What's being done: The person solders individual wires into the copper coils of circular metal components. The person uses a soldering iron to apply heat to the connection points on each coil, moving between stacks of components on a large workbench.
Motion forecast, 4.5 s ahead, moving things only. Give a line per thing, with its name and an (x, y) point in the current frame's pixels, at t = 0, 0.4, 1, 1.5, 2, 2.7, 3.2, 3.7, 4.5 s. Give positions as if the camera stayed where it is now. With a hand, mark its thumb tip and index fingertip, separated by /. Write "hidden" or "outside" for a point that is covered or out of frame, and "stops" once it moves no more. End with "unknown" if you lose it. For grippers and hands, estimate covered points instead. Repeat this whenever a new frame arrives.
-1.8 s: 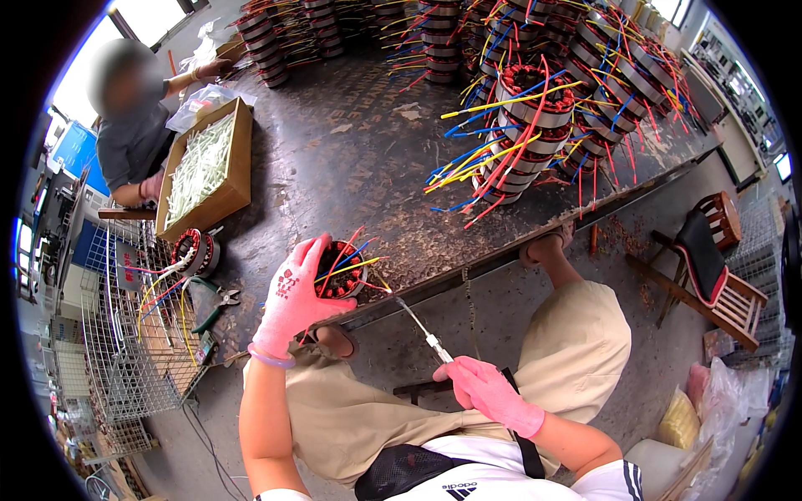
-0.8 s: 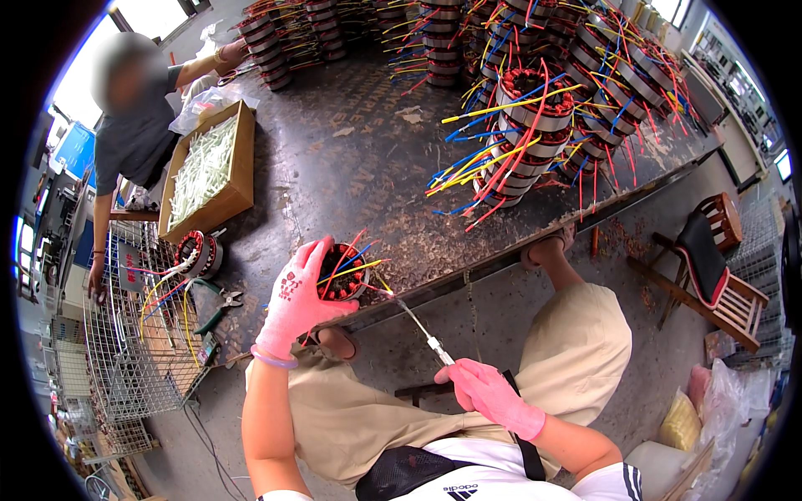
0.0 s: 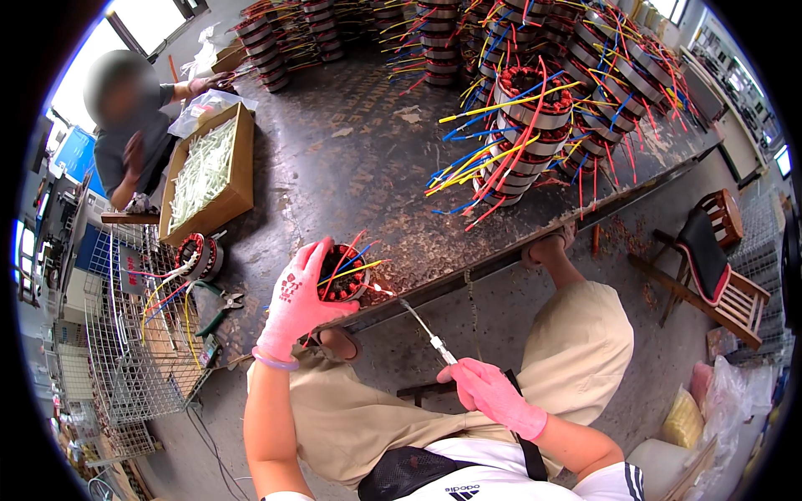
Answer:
ring-shaped stator with red coils and colored wires: (341, 274) (340, 275) (340, 275) (340, 274) (342, 275) (320, 317) (312, 323) (320, 322) (332, 284)
slim metal soldering torch with black hose: (437, 343) (435, 344) (434, 343) (436, 344) (439, 345) (486, 306) (478, 310) (476, 311) (487, 321)
right hand: (455, 369)/(442, 382) (454, 368)/(440, 383) (453, 369)/(441, 384) (454, 369)/(441, 382) (456, 369)/(443, 382) (504, 332)/(481, 343) (498, 334)/(475, 344) (497, 333)/(474, 346) (508, 349)/(486, 365)

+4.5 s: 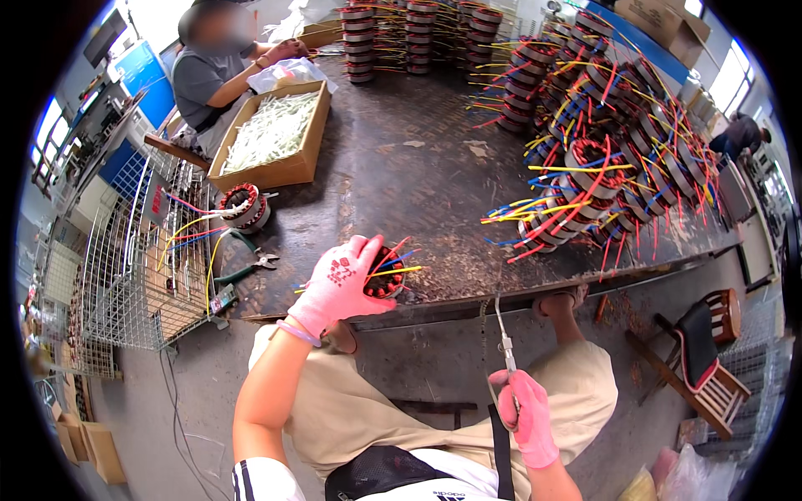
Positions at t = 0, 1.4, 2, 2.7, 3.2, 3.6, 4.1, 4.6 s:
slim metal soldering torch with black hose: (508, 344) (463, 360) (457, 360) stops
right hand: (520, 373)/(494, 384) (477, 386)/(459, 391) (469, 387)/(451, 394) (466, 391)/(449, 400) stops

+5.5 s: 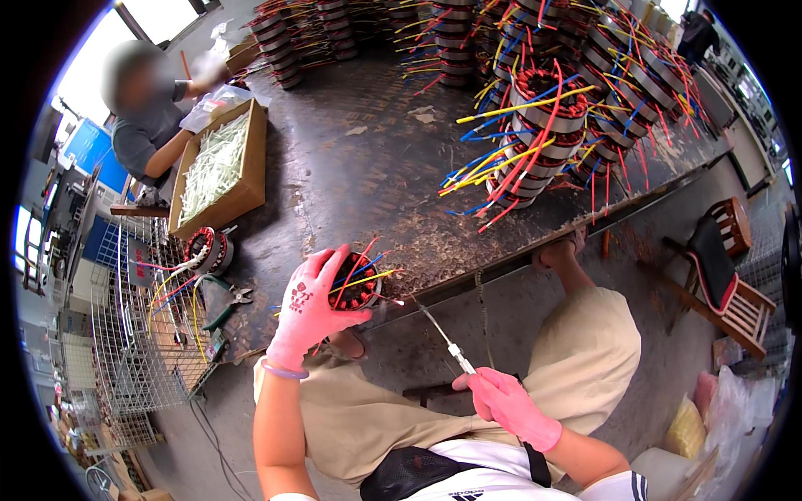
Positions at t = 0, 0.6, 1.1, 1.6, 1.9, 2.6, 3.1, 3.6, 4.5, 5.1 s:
ring-shaped stator with red coils and colored wires: (352, 283) (346, 282) (292, 317) (295, 325) (300, 325) (330, 289) (338, 283) (341, 281) (341, 279) (335, 285)
slim metal soldering torch with black hose: (455, 352) (464, 339) (487, 318) (482, 320) (481, 320) (481, 328) (475, 336) (474, 338) (471, 340) (460, 342)
left hand: (363, 315)/(346, 248) (359, 314)/(334, 246) (225, 348)/(320, 261) (229, 355)/(335, 271) (234, 354)/(339, 272) (348, 323)/(317, 245) (356, 310)/(331, 251) (358, 311)/(333, 247) (356, 310)/(332, 245) (351, 311)/(328, 256)
right hand: (473, 379)/(457, 389) (485, 367)/(468, 376) (506, 344)/(482, 352) (502, 345)/(479, 353) (502, 345)/(479, 352) (499, 357)/(479, 363) (494, 363)/(477, 371) (494, 360)/(474, 369) (488, 363)/(471, 371) (483, 367)/(468, 376)

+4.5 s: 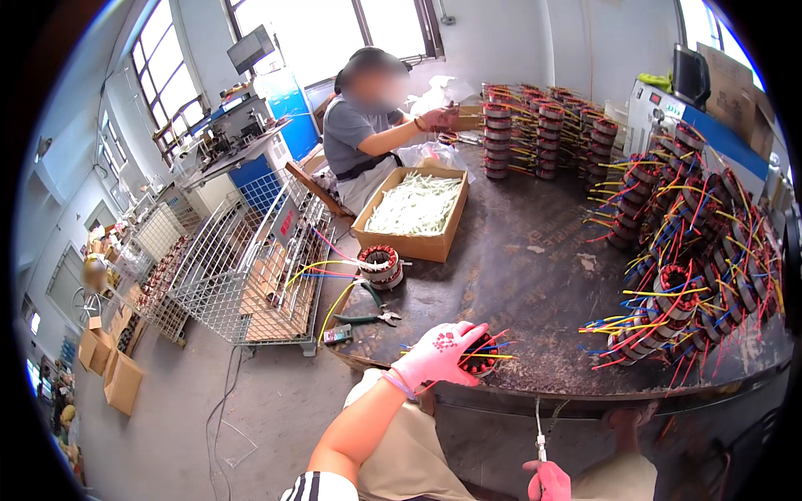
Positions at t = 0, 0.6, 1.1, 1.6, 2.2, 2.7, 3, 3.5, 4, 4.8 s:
left hand: (472, 380)/(484, 326) (468, 379)/(478, 332) (472, 380)/(484, 327) (475, 385)/(502, 338) (478, 383)/(506, 336) (482, 390)/(512, 345) (488, 386)/(515, 342) (486, 385)/(509, 334) (483, 385)/(510, 336) (478, 383)/(491, 330)

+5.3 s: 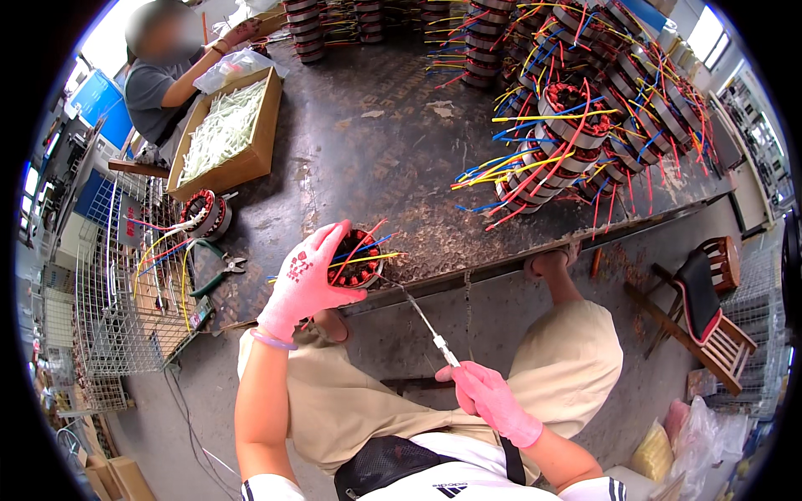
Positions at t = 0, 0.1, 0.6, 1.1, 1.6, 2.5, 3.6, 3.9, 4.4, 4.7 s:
ring-shaped stator with red coils and colored wires: (353, 259) (354, 259) (355, 260) (354, 260) (354, 260) hidden (350, 332) (349, 333) (338, 260) (349, 265)
slim metal soldering torch with black hose: (440, 343) (441, 344) (440, 344) (437, 344) (439, 345) (437, 346) (491, 334) (489, 336) (486, 333) (475, 339)
right hand: (458, 372)/(441, 380) (458, 373)/(441, 381) (456, 372)/(439, 382) (455, 372)/(437, 381) (457, 373)/(437, 382) (454, 374)/(435, 383) (508, 359)/(484, 371) (506, 364)/(481, 370) (502, 365)/(479, 369) (491, 369)/(470, 375)

